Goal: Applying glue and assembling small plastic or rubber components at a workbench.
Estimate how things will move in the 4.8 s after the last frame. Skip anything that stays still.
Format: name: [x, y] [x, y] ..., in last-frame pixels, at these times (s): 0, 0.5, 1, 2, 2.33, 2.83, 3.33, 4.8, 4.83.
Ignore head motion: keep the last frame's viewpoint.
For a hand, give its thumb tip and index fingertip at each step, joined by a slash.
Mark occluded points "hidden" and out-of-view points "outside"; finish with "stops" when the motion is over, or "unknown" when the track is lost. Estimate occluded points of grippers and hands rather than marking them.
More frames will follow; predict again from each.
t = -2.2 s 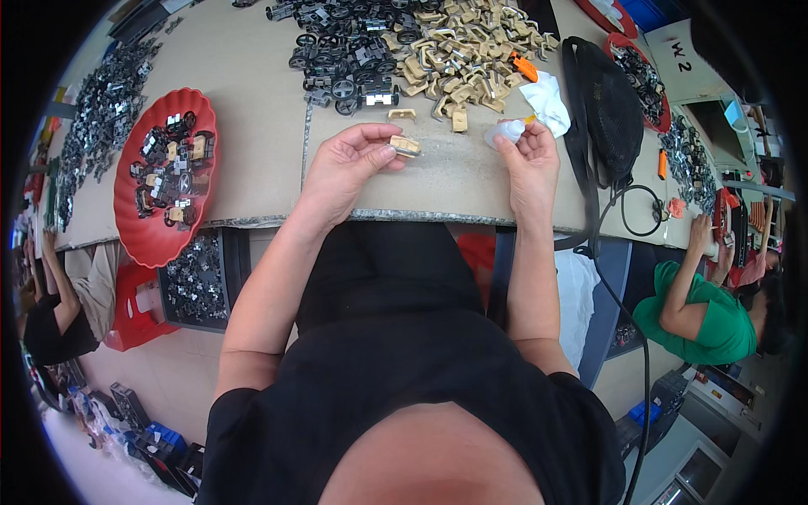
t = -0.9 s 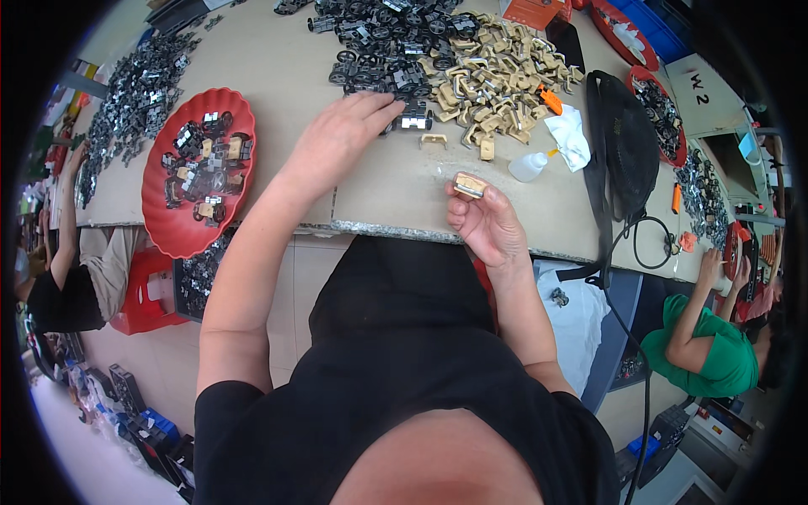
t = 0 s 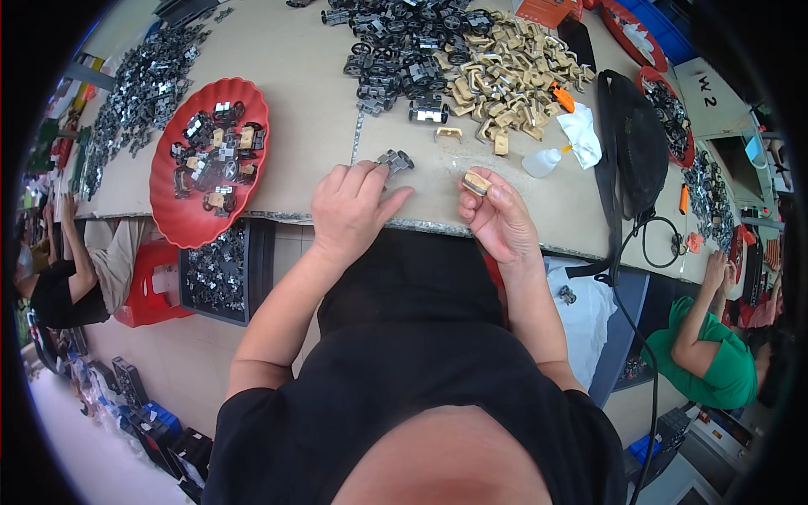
tan plastic toy car roof: [476, 183] [454, 182] [457, 167] [457, 154] [448, 169] [448, 170] [444, 169] stops
black and silver toy car body: [395, 163] [415, 177] [431, 183] [432, 172] stops
left hand: [396, 187]/[384, 171] [407, 194]/[429, 162] [426, 194]/[440, 163] [425, 189]/[428, 160] [429, 179]/[431, 149] [433, 184]/[435, 157] stops
right hand: [492, 188]/[472, 173] [466, 192]/[457, 169] [470, 172]/[458, 155] [469, 163]/[460, 143] [458, 185]/[453, 154] [457, 182]/[453, 159] [454, 178]/[451, 152] [449, 178]/[445, 158] [449, 178]/[445, 159]

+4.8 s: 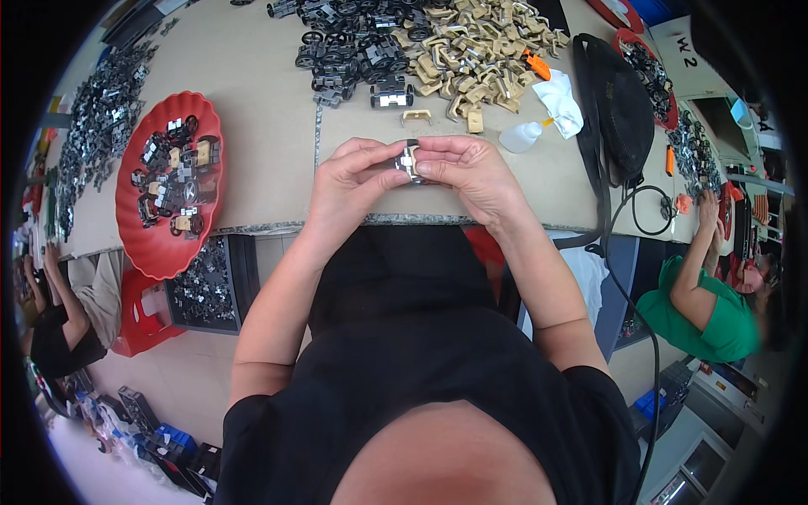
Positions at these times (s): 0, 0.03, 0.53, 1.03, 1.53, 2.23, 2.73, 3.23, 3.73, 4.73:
tan plastic toy car roof: [413, 162] [413, 162] [412, 163] [404, 156] [411, 163] [408, 171] [407, 165] [407, 158] [402, 159] [402, 149]
black and silver toy car body: [407, 162] [407, 162] [406, 164] [400, 158] [407, 171] [406, 179] [407, 178] [405, 157] [402, 153] [397, 141]
left hand: [403, 176]/[404, 144] [402, 176]/[404, 144] [404, 177]/[405, 149] [397, 173]/[387, 160] [390, 180]/[391, 157] [395, 190]/[401, 171] [395, 188]/[401, 169] [383, 185]/[392, 174] [398, 171]/[394, 140] [394, 159]/[380, 133]
right hand: [422, 164]/[416, 143] [422, 164]/[415, 143] [420, 169]/[415, 144] [407, 190]/[414, 132] [410, 188]/[415, 153] [413, 193]/[416, 168] [412, 193]/[415, 169] [416, 168]/[406, 138] [410, 166]/[402, 136] [410, 151]/[405, 128]

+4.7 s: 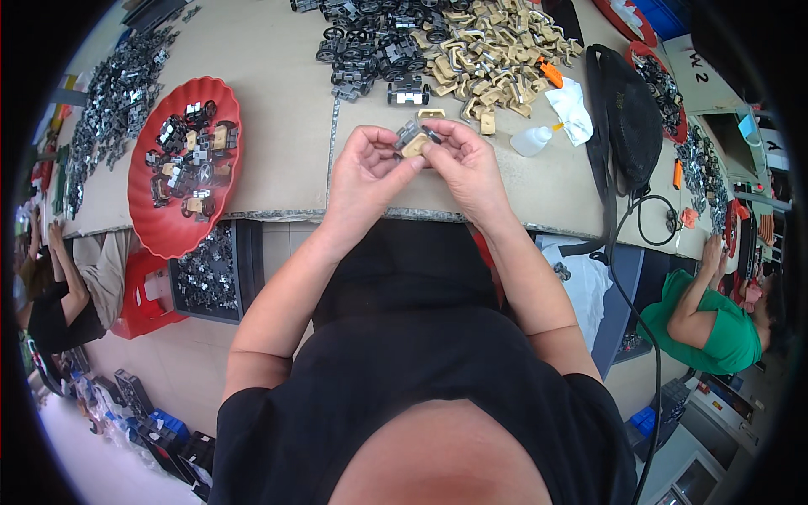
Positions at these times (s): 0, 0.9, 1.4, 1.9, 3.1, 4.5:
small white glue bottle with yellow nozzle: [532, 140] [532, 140] [533, 139] [525, 145] [493, 148] [484, 156]
tan plastic toy car roof: [415, 146] [255, 139] hidden hidden hidden hidden
tan plastic toy car roof: [431, 112] [431, 112] [437, 130] [443, 148] [424, 145] [423, 147]
black and silver toy car body: [412, 138] [252, 124] hidden hidden hidden hidden
left hand: [407, 155]/[395, 129] [255, 147]/[235, 132] [431, 128]/[443, 111] [430, 147]/[441, 139] [420, 153]/[423, 134] [420, 152]/[424, 136]
right hand: [423, 148]/[419, 126] [458, 168]/[461, 143] [534, 142]/[554, 129] [523, 151]/[520, 128] [496, 148]/[496, 133] [478, 156]/[487, 143]

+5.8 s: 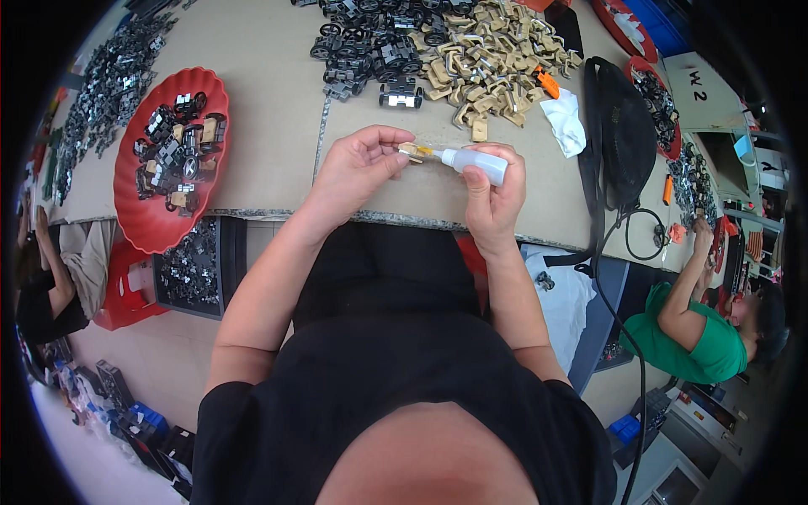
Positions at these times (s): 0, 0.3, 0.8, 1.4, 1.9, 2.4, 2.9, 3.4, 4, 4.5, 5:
small white glue bottle with yellow nozzle: [475, 163] [474, 165] [474, 165] [531, 142] stops
tan plastic toy car roof: [412, 150] [410, 149] [408, 149] [411, 146] [449, 158] [461, 161] [444, 129] [433, 138] [427, 136] [422, 147] [420, 150]
black and silver toy car body: [400, 97] [400, 97] [400, 97] [400, 97] [400, 97] [400, 97] [396, 114] [383, 120] [368, 127] [409, 150] [410, 153]
left hand: [407, 157]/[413, 139] [406, 156]/[411, 139] [405, 154]/[407, 137] [403, 152]/[407, 137] [434, 165]/[442, 146] [426, 153]/[438, 131] [389, 145]/[401, 109] [372, 140]/[391, 105] [381, 133]/[374, 113] [394, 152]/[397, 133] [400, 164]/[399, 134]
right hand: [464, 166]/[479, 151] [463, 167]/[480, 153] [462, 167]/[480, 152] [521, 144]/[544, 130] [501, 170]/[482, 147] [490, 162]/[449, 156] [465, 125]/[442, 127] [443, 144]/[435, 128] [434, 146]/[431, 125] [432, 154]/[422, 133] [431, 163]/[430, 134]

